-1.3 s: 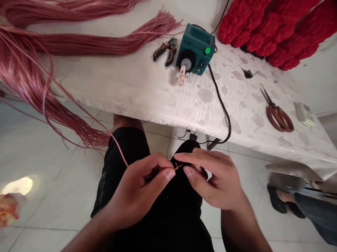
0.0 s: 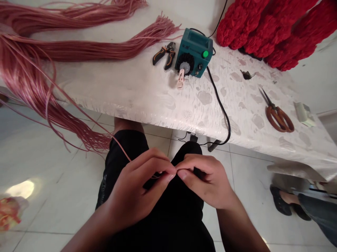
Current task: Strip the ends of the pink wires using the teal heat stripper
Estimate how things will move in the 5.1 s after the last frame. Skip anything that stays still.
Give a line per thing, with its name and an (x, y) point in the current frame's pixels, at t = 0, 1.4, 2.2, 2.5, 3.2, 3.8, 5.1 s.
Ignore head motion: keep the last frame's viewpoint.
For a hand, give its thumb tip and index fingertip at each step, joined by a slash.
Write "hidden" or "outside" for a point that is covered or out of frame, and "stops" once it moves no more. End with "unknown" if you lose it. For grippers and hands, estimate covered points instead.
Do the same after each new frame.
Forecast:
single pink wire: (121, 148) (120, 150) (118, 148) (118, 149) (123, 152) (123, 152) (112, 137)
left hand: (166, 171)/(174, 176) (174, 193)/(173, 210) (167, 180)/(177, 187) (170, 178)/(173, 200) (175, 186)/(176, 204) (174, 185)/(183, 195) (165, 141)/(163, 156)
right hand: (179, 174)/(173, 179) (181, 186)/(189, 205) (180, 180)/(179, 182) (172, 179)/(180, 189) (182, 191)/(183, 200) (188, 191)/(188, 199) (197, 117)/(188, 117)

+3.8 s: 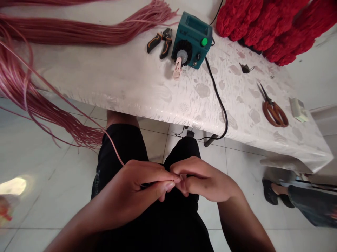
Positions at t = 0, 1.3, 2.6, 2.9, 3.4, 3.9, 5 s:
single pink wire: (114, 146) (102, 131) (118, 99) (118, 102) (118, 98) (120, 98) (158, 114)
left hand: (169, 180)/(179, 190) (161, 135)/(158, 151) (164, 86)/(168, 91) (164, 85)/(166, 93) (167, 81)/(167, 92) (167, 84)/(167, 94) (171, 78)/(168, 93)
right hand: (184, 186)/(183, 194) (194, 109)/(185, 109) (179, 61)/(172, 62) (180, 62)/(172, 63) (179, 65)/(171, 63) (177, 67)/(170, 62) (201, 33)/(198, 31)

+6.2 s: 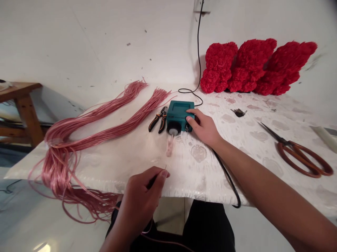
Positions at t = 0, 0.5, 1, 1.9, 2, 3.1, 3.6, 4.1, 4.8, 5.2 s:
single pink wire: (116, 208) (101, 230) (96, 250) outside outside (118, 238) outside outside outside (129, 249)
left hand: (166, 173)/(168, 182) (155, 219)/(165, 224) outside outside outside outside outside outside outside outside
right hand: (188, 118)/(186, 113) (192, 120)/(192, 111) outside outside outside (196, 248)/(181, 248) outside outside outside outside

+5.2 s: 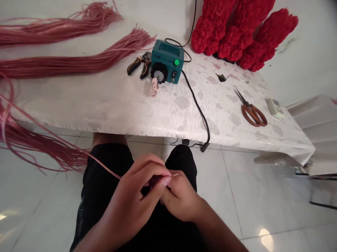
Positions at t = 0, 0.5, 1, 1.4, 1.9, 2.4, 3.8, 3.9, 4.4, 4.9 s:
single pink wire: (104, 167) (100, 174) (98, 175) (99, 178) (101, 173) (103, 170) (108, 164) (109, 164) (104, 173) (100, 175)
left hand: (162, 175)/(170, 181) (159, 175)/(166, 182) (157, 179)/(163, 187) (164, 184)/(166, 195) (164, 185)/(169, 194) (164, 183)/(168, 193) (157, 185)/(163, 186) (158, 187)/(162, 189) (162, 193)/(159, 202) (155, 199)/(161, 209)
right hand: (153, 187)/(149, 196) (170, 189)/(165, 171) (170, 184)/(165, 185) (180, 186)/(176, 195) (176, 184)/(174, 193) (171, 184)/(167, 184) (167, 181)/(168, 190) (166, 183)/(168, 192) (162, 196)/(164, 203) (167, 197)/(168, 205)

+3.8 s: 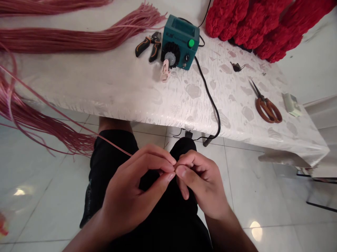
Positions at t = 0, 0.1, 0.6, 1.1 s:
single pink wire: (116, 147) (116, 147) (111, 156) (107, 158)
left hand: (165, 172)/(173, 174) (166, 174)/(171, 177) (170, 180)/(167, 189) (162, 185)/(168, 195)
right hand: (177, 168)/(177, 178) (175, 171)/(177, 179) (170, 183)/(173, 190) (175, 185)/(176, 192)

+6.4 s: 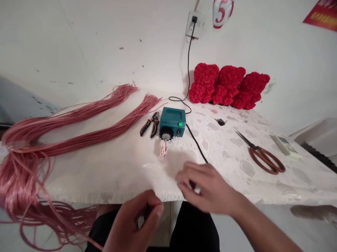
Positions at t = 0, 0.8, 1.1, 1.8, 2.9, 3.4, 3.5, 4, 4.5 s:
single pink wire: (93, 242) (110, 222) (115, 216) (114, 219) (115, 220) (92, 242) outside outside outside
left hand: (161, 207)/(159, 220) (158, 171)/(161, 177) (160, 169)/(162, 173) (159, 166)/(162, 170) (161, 172)/(164, 176) (155, 199)/(158, 209) (154, 208)/(157, 220) outside outside
right hand: (182, 184)/(177, 185) (167, 146)/(162, 144) (169, 145)/(164, 145) (171, 149)/(161, 143) (181, 123)/(179, 121) (181, 122)/(179, 120) (181, 124)/(179, 120) outside outside

